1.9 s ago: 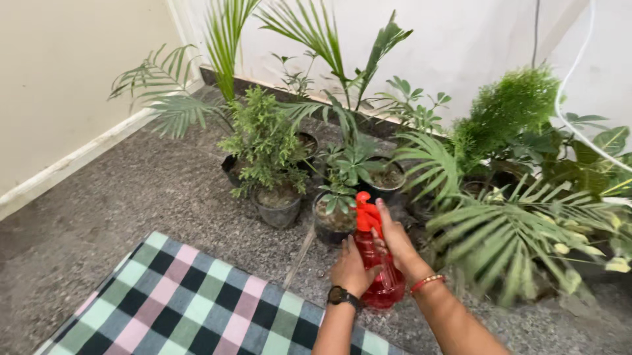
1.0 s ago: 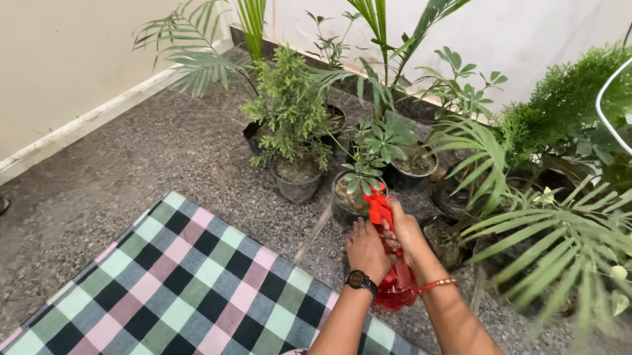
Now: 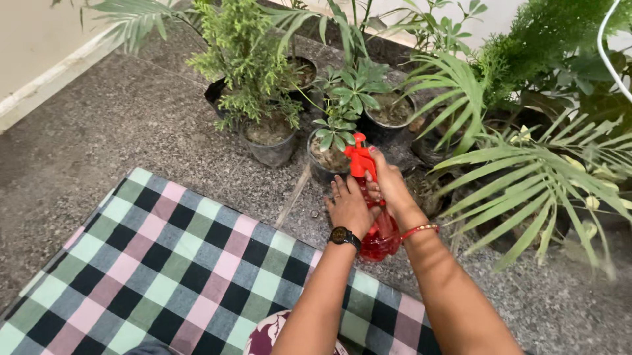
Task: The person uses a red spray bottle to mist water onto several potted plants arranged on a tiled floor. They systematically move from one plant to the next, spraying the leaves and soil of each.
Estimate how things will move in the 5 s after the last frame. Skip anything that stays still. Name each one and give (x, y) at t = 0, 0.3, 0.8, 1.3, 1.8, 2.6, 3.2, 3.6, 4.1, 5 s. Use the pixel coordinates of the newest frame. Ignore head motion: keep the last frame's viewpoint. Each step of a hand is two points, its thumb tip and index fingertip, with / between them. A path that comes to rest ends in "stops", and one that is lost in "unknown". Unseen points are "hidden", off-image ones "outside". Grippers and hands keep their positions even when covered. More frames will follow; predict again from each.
right hand: (375, 150)/(372, 178) (374, 152)/(371, 177) (372, 148)/(371, 179) (374, 149)/(374, 178) (372, 152)/(371, 176) (383, 149)/(379, 177) (381, 145)/(378, 175) (382, 148)/(377, 174) (382, 151)/(379, 176) (389, 153)/(384, 181)

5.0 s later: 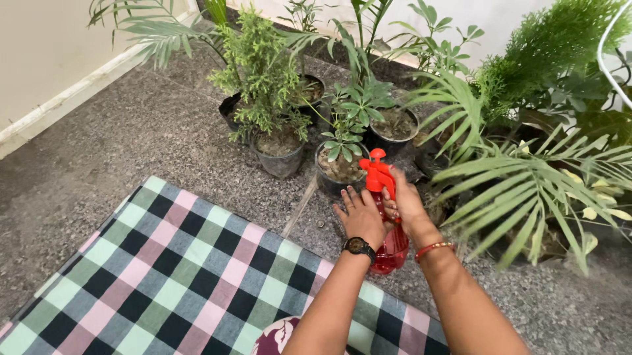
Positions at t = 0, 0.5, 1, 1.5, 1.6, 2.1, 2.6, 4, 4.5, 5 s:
left hand: (393, 224)/(362, 192) (386, 224)/(360, 196) (378, 218)/(354, 199) (372, 215)/(354, 198) (374, 215)/(354, 197) (374, 208)/(359, 196) (381, 210)/(363, 196) (388, 225)/(358, 196) (375, 212)/(359, 194) (387, 223)/(366, 198)
right hand: (394, 166)/(389, 194) (389, 167)/(384, 198) (376, 169)/(374, 198) (377, 169)/(375, 197) (378, 167)/(376, 197) (387, 172)/(383, 199) (397, 177)/(392, 201) (388, 173)/(385, 200) (388, 173)/(385, 202) (403, 179)/(398, 206)

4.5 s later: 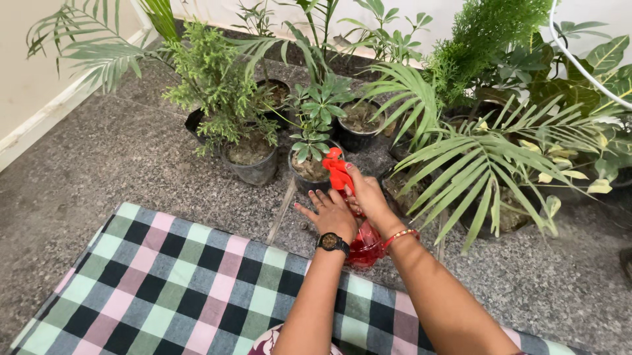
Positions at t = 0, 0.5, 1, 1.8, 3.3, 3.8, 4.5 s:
red spray bottle: (354, 211) (363, 211) (376, 210) (402, 227) (433, 238) (446, 238) (449, 238)
left hand: (346, 205)/(329, 190) (359, 214)/(336, 192) (384, 223)/(352, 188) (396, 236)/(384, 206) (440, 259)/(419, 211) (455, 264)/(420, 205) (456, 263)/(422, 203)
right hand: (351, 165)/(352, 194) (366, 169)/(365, 196) (394, 171)/(388, 196) (416, 195)/(400, 219) (437, 198)/(434, 213) (463, 187)/(453, 213) (469, 189)/(460, 213)

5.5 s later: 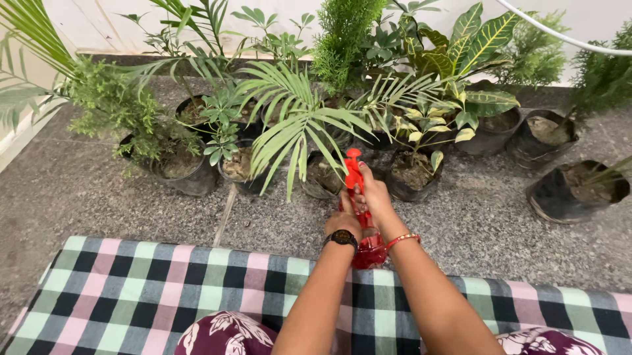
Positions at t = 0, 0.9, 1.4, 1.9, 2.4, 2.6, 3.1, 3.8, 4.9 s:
red spray bottle: (361, 211) (366, 212) (373, 167) (362, 158) (364, 160) (367, 160) (362, 158) (363, 157) (379, 162)
left hand: (373, 234)/(340, 187) (377, 240)/(341, 196) (374, 227)/(365, 188) (378, 188)/(368, 157) (373, 161)/(361, 137) (372, 158)/(359, 135) (371, 155)/(354, 135) (373, 153)/(357, 135) (387, 174)/(370, 148)
right hand: (363, 164)/(359, 191) (374, 169)/(364, 188) (386, 125)/(373, 139) (363, 140)/(365, 129) (364, 140)/(365, 139) (367, 137)/(370, 135) (361, 137)/(355, 137) (361, 137)/(359, 130) (392, 123)/(380, 141)

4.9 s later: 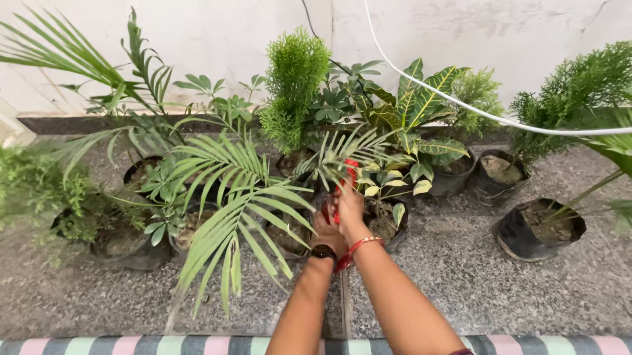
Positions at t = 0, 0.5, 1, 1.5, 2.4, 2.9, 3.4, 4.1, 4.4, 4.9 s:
left hand: (352, 226)/(332, 200) (353, 227)/(332, 197) (351, 226)/(340, 197) (354, 228)/(346, 198) (351, 224)/(334, 191) stops
right hand: (350, 176)/(339, 195) (342, 180)/(339, 176) (344, 177)/(338, 179) (346, 167)/(335, 180) (348, 165)/(339, 171) (347, 167)/(335, 174) (346, 165)/(340, 164) (350, 163)/(335, 178) (351, 165)/(338, 173) (348, 165)/(337, 173)

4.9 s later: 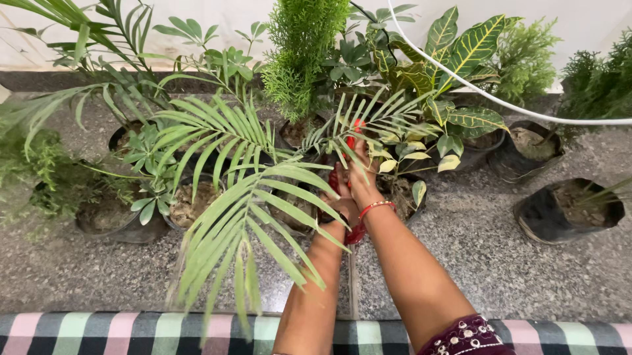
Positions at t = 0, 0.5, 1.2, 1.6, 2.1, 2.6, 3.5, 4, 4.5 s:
red spray bottle: (350, 183) (350, 182) (350, 180) (350, 180) (350, 180) (350, 180) (354, 231) (426, 268) (422, 263)
left hand: (357, 201)/(344, 165) (360, 197)/(340, 165) (364, 200)/(341, 162) (357, 184)/(339, 159) (357, 180)/(338, 161) (353, 174)/(337, 160) (365, 259)/(331, 217) (434, 285)/(400, 237) (441, 281)/(396, 231)
right hand: (361, 137)/(348, 146) (360, 136)/(348, 139) (356, 138)/(345, 144) (353, 139)/(343, 146) (351, 138)/(341, 147) (352, 135)/(342, 145) (361, 200)/(355, 229) (440, 214)/(430, 244) (435, 214)/(429, 238)

